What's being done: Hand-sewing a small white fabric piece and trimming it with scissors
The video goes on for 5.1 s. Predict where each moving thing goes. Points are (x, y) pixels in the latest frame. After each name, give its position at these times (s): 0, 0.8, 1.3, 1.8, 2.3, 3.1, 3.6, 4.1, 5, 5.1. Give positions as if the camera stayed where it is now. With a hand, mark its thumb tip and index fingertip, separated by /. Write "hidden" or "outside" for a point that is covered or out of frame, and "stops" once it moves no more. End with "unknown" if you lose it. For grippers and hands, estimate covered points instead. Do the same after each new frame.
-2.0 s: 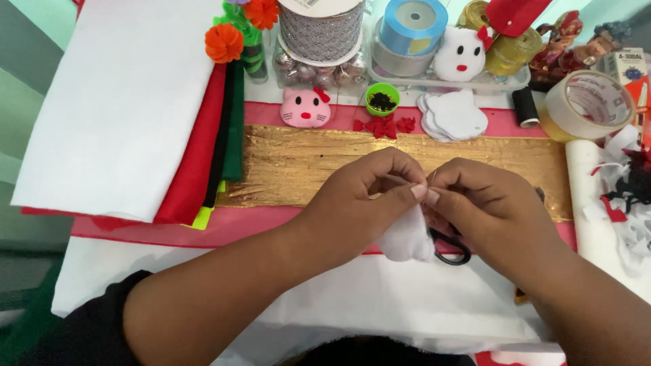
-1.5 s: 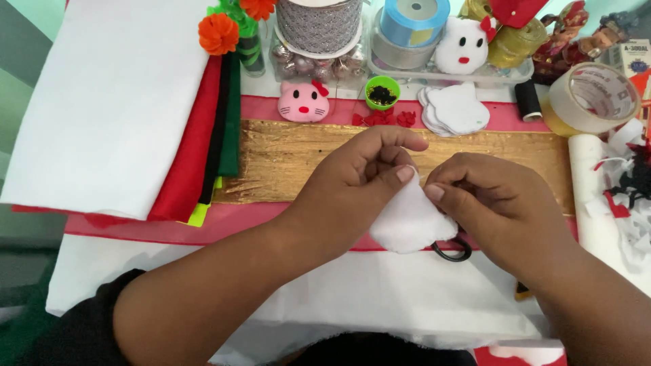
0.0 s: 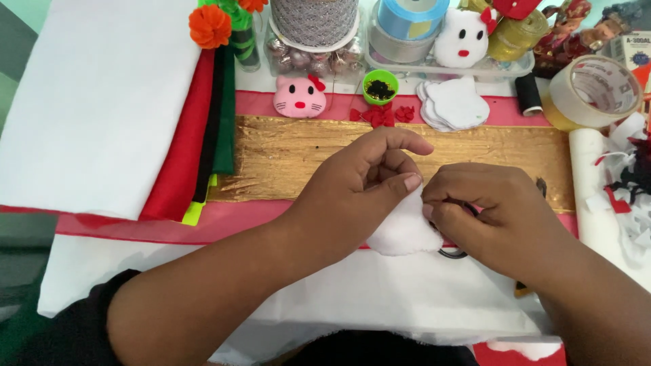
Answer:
white felt cat-head piece: (405, 224) (405, 226) (416, 219) (421, 222) (427, 227) (445, 200) (448, 205) (402, 210) (363, 196) (360, 190)
black-handled scissors: (451, 244) (451, 244) (451, 244) (451, 244) (451, 244) (451, 244) (451, 244) (451, 244) (446, 226) (450, 239)
threaded sewing needle: hidden hidden hidden (444, 185) hidden hidden (537, 149) (440, 133) hidden hidden
left hand: (413, 178)/(428, 153) (415, 179)/(428, 153) (414, 177)/(425, 150) (424, 195)/(423, 138) (426, 198)/(430, 143) (410, 200)/(445, 175) (408, 203)/(448, 181) (382, 176)/(413, 153) (370, 153)/(399, 125) (372, 147)/(394, 127)
right hand: (437, 205)/(431, 218) (439, 205)/(430, 218) (431, 185)/(428, 195) (453, 171)/(456, 172) (568, 142)/(566, 128) (571, 142)/(553, 134) (571, 128)/(540, 127) (474, 134)/(473, 117) (464, 240)/(442, 204) (464, 252)/(444, 229)

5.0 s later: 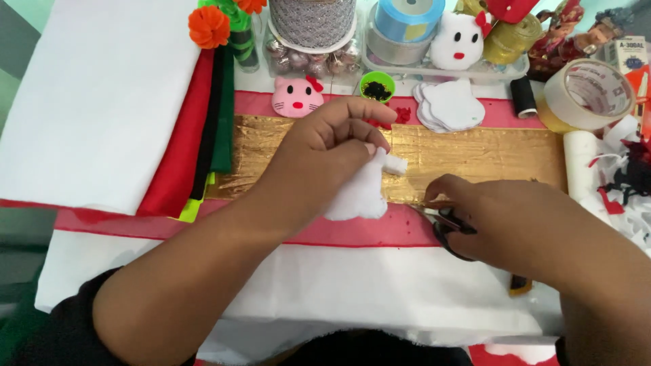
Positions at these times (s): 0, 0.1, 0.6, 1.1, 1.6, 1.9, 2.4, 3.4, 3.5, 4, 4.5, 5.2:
white felt cat-head piece: (358, 191) (355, 185) (352, 185) (357, 188) (358, 189) (359, 185) (375, 161) (404, 135) (404, 138) (434, 140) (456, 147) (420, 139)
black-handled scissors: (439, 221) (443, 234) (456, 187) (452, 193) (451, 195) (451, 194) (396, 228) stops
left hand: (365, 149)/(393, 122) (367, 144)/(388, 124) (374, 142)/(381, 113) (382, 148)/(392, 118) (378, 152)/(396, 123) (373, 145)/(392, 120) (377, 134)/(395, 111) (384, 148)/(387, 106) (381, 153)/(383, 109) (416, 184)/(407, 176) (398, 169)/(404, 165) (394, 161)/(387, 166)
right hand: (459, 236)/(437, 202) (458, 249)/(439, 226) (488, 210)/(453, 174) (472, 215)/(450, 176) (469, 216)/(445, 177) (469, 207)/(446, 179) (410, 236)/(389, 218) (421, 135)/(411, 132) (422, 137)/(422, 132) (442, 128)/(431, 131) (436, 152)/(435, 156) (430, 140)/(450, 118)

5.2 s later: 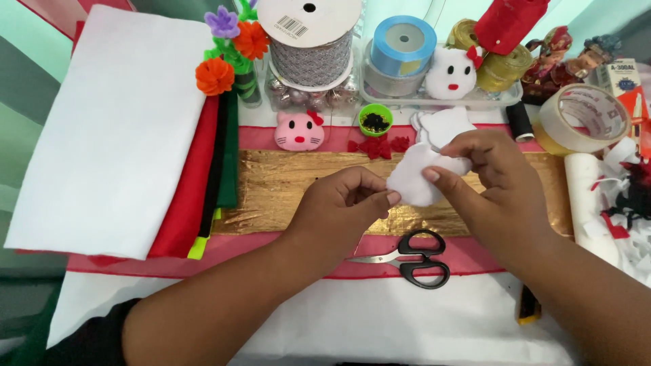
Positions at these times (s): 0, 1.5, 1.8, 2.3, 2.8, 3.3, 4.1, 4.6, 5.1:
white felt cat-head piece: (420, 174) (403, 179) (400, 168) (414, 169) (423, 188) (423, 175) (412, 183) stops
left hand: (396, 196)/(389, 200) (382, 185)/(393, 173) (361, 171)/(382, 146) (392, 188)/(392, 133) (397, 212)/(419, 158) (400, 206)/(403, 150) (403, 219)/(399, 151) (398, 219)/(400, 147) (383, 200)/(395, 147)
right hand: (430, 174)/(448, 153) (427, 178)/(422, 175) (418, 195)/(428, 201) (429, 185)/(414, 164) (426, 200)/(410, 194) (427, 191)/(413, 188) (414, 226)/(400, 195) (414, 219)/(398, 196) (416, 220)/(398, 195)

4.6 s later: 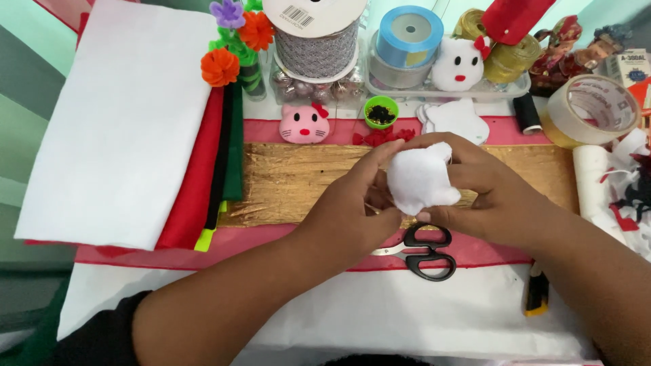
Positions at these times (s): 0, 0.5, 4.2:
white felt cat-head piece: (421, 178) (421, 174) (403, 222)
left hand: (405, 214)/(406, 142) (390, 195)/(402, 142) (422, 236)/(435, 206)

